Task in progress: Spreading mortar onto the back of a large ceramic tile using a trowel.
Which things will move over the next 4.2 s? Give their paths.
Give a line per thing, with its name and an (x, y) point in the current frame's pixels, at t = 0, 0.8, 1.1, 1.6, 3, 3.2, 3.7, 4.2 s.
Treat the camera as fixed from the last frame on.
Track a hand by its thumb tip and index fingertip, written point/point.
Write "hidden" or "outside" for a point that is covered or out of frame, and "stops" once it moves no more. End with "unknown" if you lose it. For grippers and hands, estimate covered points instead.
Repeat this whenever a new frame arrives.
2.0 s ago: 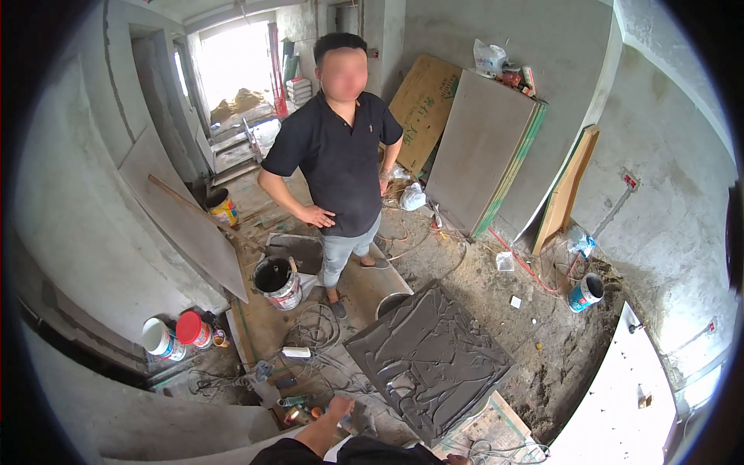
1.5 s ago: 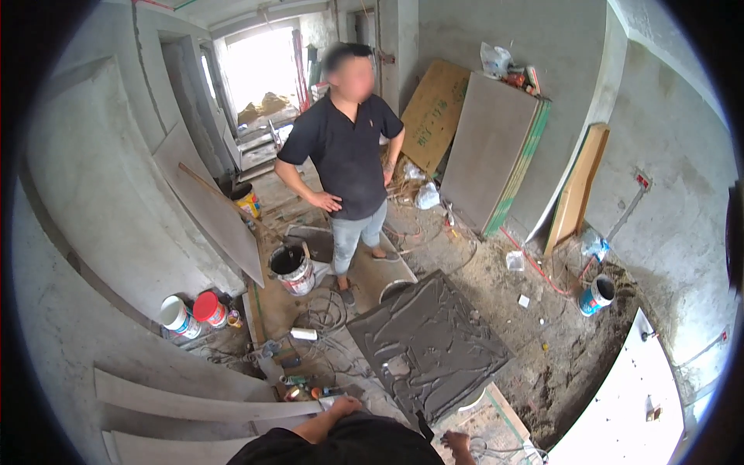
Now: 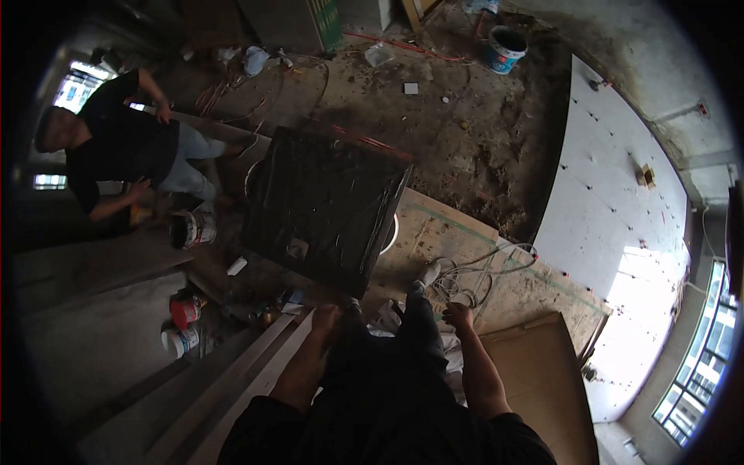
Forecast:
left hand: (335, 309)/(332, 311) (410, 261)/(409, 266) (410, 235)/(412, 239) (454, 213)/(456, 236) (452, 212)/(457, 229) (451, 212)/(456, 229) (451, 213)/(455, 230) (451, 209)/(457, 224)
right hand: (448, 304)/(443, 306) (493, 216)/(496, 221) (459, 163)/(461, 167) (381, 132)/(376, 129) (358, 161)/(354, 155) (346, 163)/(350, 155) (341, 177)/(341, 172) (384, 180)/(375, 176)

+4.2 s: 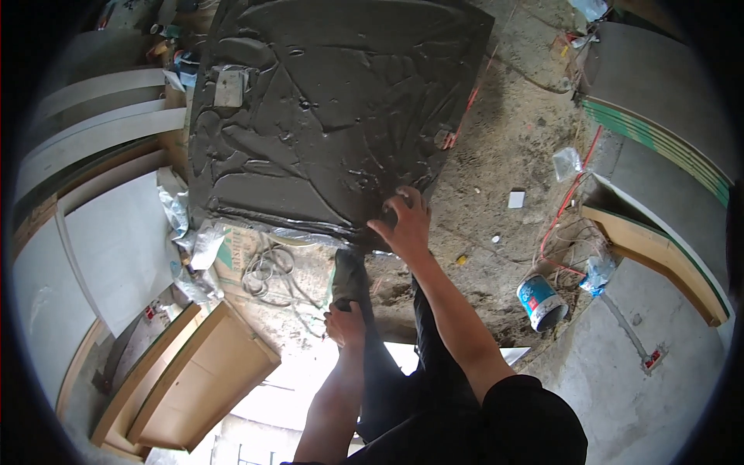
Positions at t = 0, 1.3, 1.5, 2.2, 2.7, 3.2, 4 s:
left hand: (351, 304)/(334, 309) (347, 308)/(328, 310) (350, 307)/(330, 309) (350, 307)/(331, 309) (356, 296)/(340, 301) (357, 277)/(347, 270) (376, 296)/(365, 289)
right hand: (383, 220)/(389, 205) (455, 162)/(461, 133) (457, 164)/(458, 135) (476, 166)/(455, 142) (384, 225)/(388, 193) (492, 226)/(497, 220) (510, 216)/(513, 206)

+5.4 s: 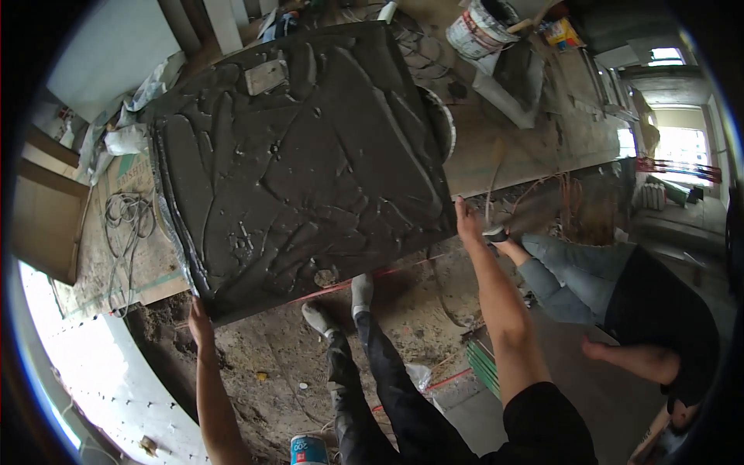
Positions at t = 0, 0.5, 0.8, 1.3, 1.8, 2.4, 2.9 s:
large mortar-coated ceramic tile: (300, 171) (281, 183) (278, 187) (261, 167) (263, 140) (274, 132) (270, 126)
left hand: (199, 297)/(201, 296) (195, 297)/(206, 304) (194, 297)/(207, 307) (195, 302)/(211, 317) (199, 306)/(216, 317) (203, 311)/(217, 324) (188, 320)/(204, 340)
right hand: (459, 197)/(461, 203) (452, 197)/(456, 203) (452, 199)/(457, 204) (451, 207)/(455, 213) (452, 210)/(455, 218) (460, 216)/(462, 225) (469, 215)/(470, 227)

